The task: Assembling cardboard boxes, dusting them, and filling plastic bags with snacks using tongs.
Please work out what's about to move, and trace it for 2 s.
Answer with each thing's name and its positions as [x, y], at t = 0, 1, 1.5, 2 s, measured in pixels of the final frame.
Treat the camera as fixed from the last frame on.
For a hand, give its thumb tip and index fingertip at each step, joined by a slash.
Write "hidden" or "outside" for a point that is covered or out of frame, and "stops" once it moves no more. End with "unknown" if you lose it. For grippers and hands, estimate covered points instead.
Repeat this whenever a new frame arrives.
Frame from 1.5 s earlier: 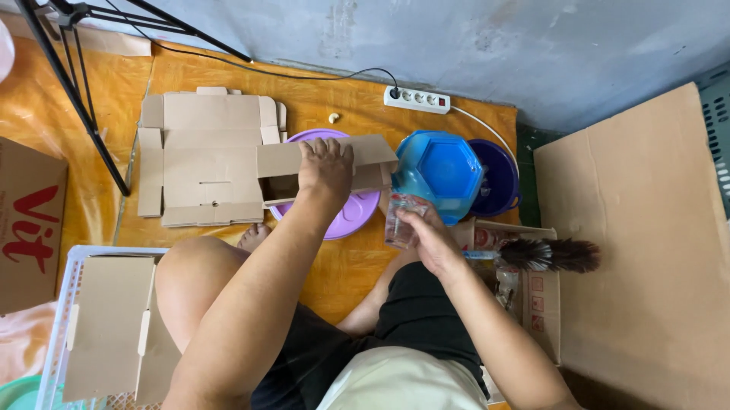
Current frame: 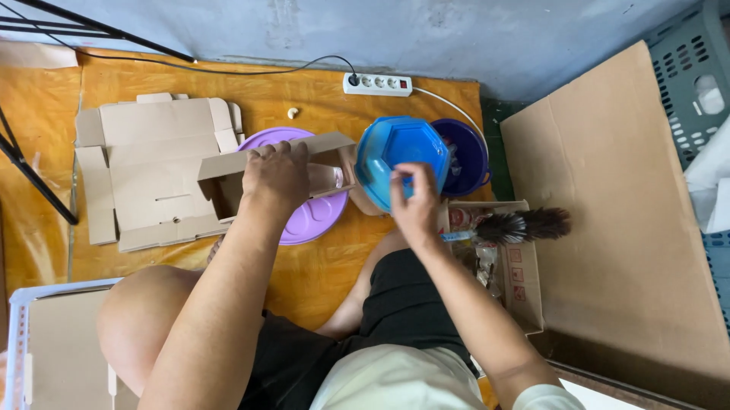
long assembled cardboard box: [277, 174] [259, 176] stops
blue hexagonal lid: [403, 163] [465, 150] [495, 225] [494, 223]
left hand: [309, 169]/[300, 154] [331, 182]/[318, 151] [339, 197]/[328, 168] [342, 204]/[336, 174]
right hand: [391, 175]/[395, 170] [501, 172]/[510, 171] [529, 232]/[533, 238] [530, 226]/[545, 236]

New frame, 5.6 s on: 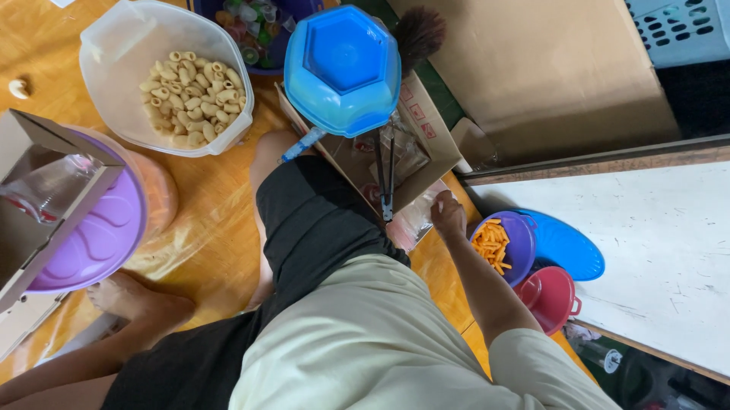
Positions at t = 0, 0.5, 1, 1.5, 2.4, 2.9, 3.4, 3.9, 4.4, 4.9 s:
clear zip plastic bag: [420, 214] [424, 207] [501, 147] [132, 252] [93, 216] [128, 202] [97, 137] [155, 165] [77, 134] outside
metal tongs with black grips: [386, 173] [386, 173] [386, 173] [386, 173] [386, 173] [386, 173] [386, 173] [382, 168] [379, 162] [410, 163]
right hand: [435, 203]/[437, 198] [450, 183]/[452, 186] [520, 145]/[524, 143] [164, 207]/[163, 190] [104, 196]/[105, 190] [133, 197]/[112, 174] [133, 175]/[116, 149] [233, 149]/[240, 127] [371, 189]/[391, 190] [433, 178]/[447, 178]

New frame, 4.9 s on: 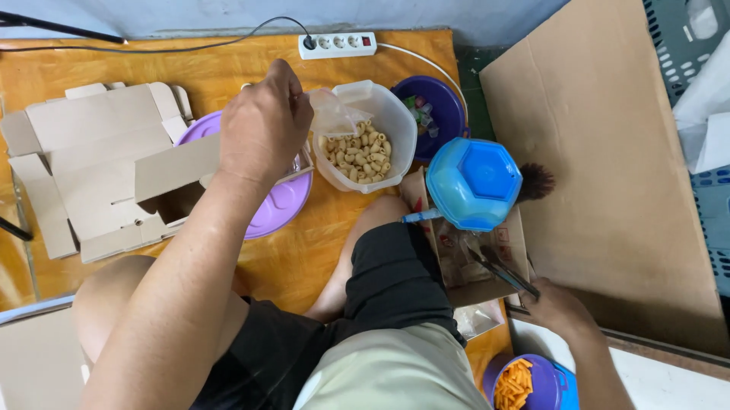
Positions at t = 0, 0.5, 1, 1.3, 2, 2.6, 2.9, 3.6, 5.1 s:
clear zip plastic bag: [334, 115] [355, 122] [371, 120] [380, 115] [372, 111] [372, 122] [372, 119] [369, 132] [369, 115]
metal tongs with black grips: [502, 271] [424, 184] [386, 163] [385, 164] [414, 162] [443, 133] [421, 147] [430, 167] [407, 166]
bunch of macaroni-shaped snacks: hidden hidden hidden hidden hidden [384, 68] [370, 83] [374, 115] hidden
left hand: [293, 99]/[287, 103] [325, 103]/[316, 94] [340, 109]/[333, 91] [355, 102]/[348, 83] [345, 99]/[339, 84] [346, 108]/[341, 98] [354, 108]/[345, 96] [356, 113]/[347, 97] [334, 98]/[343, 89]
right hand: [524, 292]/[531, 298] [455, 214]/[465, 195] [399, 181]/[411, 171] [401, 182]/[412, 175] [437, 186]/[443, 175] [487, 187]/[491, 166] [462, 205]/[467, 183] [465, 218]/[472, 195] [426, 183]/[436, 174]

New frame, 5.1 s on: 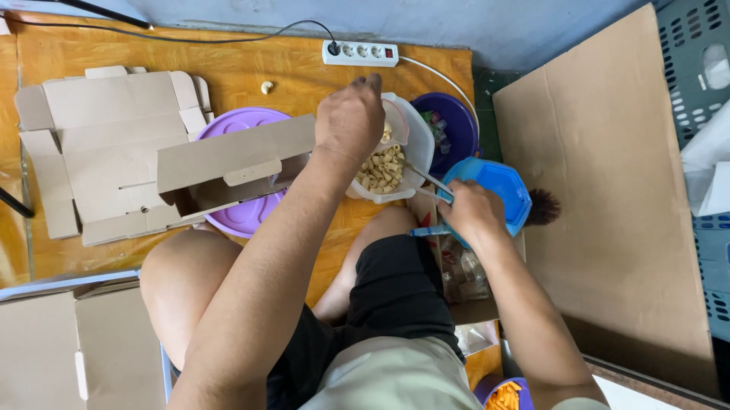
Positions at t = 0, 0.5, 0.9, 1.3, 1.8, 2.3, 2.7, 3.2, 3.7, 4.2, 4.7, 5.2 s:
clear zip plastic bag: [392, 129] [392, 134] [390, 132] [390, 135] [387, 137] [380, 143] [386, 151] [378, 122] [382, 120] [385, 125] [379, 130] [380, 119]
metal tongs with black grips: [422, 182] [409, 171] [413, 170] [408, 169] [435, 170] [445, 179] [452, 181] [484, 161] [409, 165] [413, 163] [476, 166] [469, 156]
left hand: [360, 108]/[369, 101] [366, 109]/[371, 105] [365, 110]/[370, 103] [366, 111]/[369, 105] [363, 109]/[364, 104] [365, 113]/[362, 103] [376, 114]/[383, 112] [341, 113]/[353, 102] [356, 98]/[359, 96] [361, 107]/[362, 99] [348, 108]/[351, 108] [352, 96]/[350, 101]
right hand: [439, 201]/[449, 193] [420, 188]/[431, 180] [424, 187]/[434, 180] [417, 182]/[432, 171] [448, 194]/[455, 184] [484, 230]/[490, 208] [477, 226]/[487, 201] [514, 213]/[526, 189] [420, 183]/[433, 174] [427, 181]/[435, 174] [511, 220]/[518, 198] [489, 199]/[499, 183]

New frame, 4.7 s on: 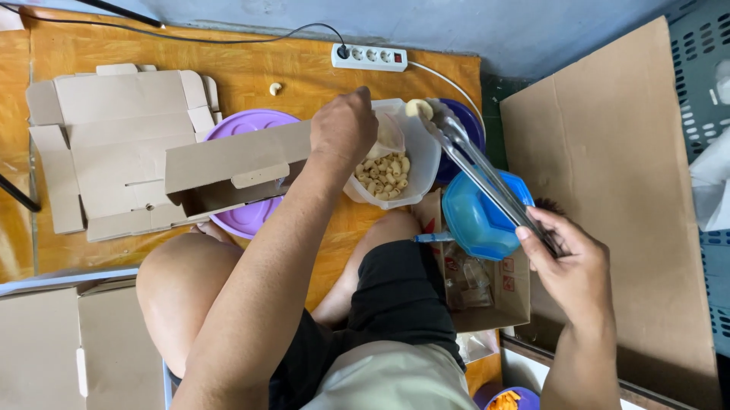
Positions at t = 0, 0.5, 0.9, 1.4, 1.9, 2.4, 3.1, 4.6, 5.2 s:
clear zip plastic bag: [388, 137] [390, 126] [393, 125] [394, 130] [393, 128] [392, 132] [392, 133] [383, 134] [388, 118]
metal tongs with black grips: [485, 177] [478, 166] [411, 171] [405, 169] [419, 166] [415, 156] [414, 158] [474, 175] [453, 171]
left hand: [357, 114]/[360, 114] [362, 102]/[359, 107] [370, 103]/[364, 106] [376, 108]/[367, 109] [375, 107]/[367, 108] [375, 107]/[367, 111] [377, 111]/[368, 112] [368, 113]/[360, 111] [366, 97]/[361, 103]
right hand: [519, 231]/[526, 210] [497, 209]/[508, 194] [425, 189]/[435, 182] [419, 182]/[428, 177] [428, 183]/[439, 172] [427, 170]/[436, 157] [428, 169]/[434, 156] [502, 223]/[510, 199] [469, 203]/[479, 187]

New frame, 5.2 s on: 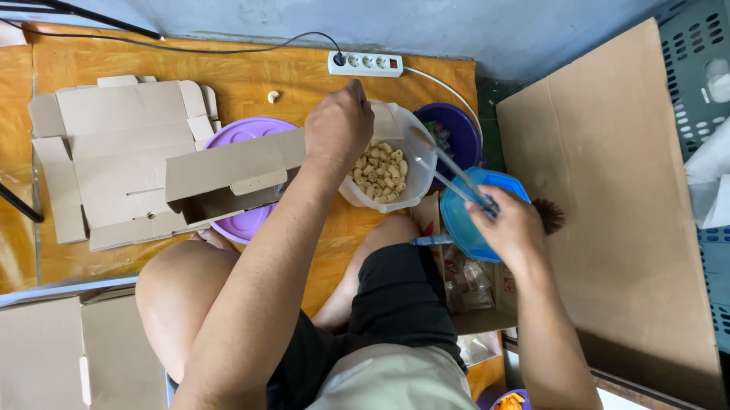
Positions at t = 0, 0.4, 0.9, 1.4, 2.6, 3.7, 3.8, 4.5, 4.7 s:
metal tongs with black grips: [451, 174] [400, 168] [406, 167] [404, 163] [466, 184] [390, 169] stops
right hand: [467, 205]/[477, 190] [412, 184]/[422, 172] [416, 182]/[426, 170] [419, 173]/[426, 163] [497, 230]/[507, 206] [401, 186]/[410, 177] stops

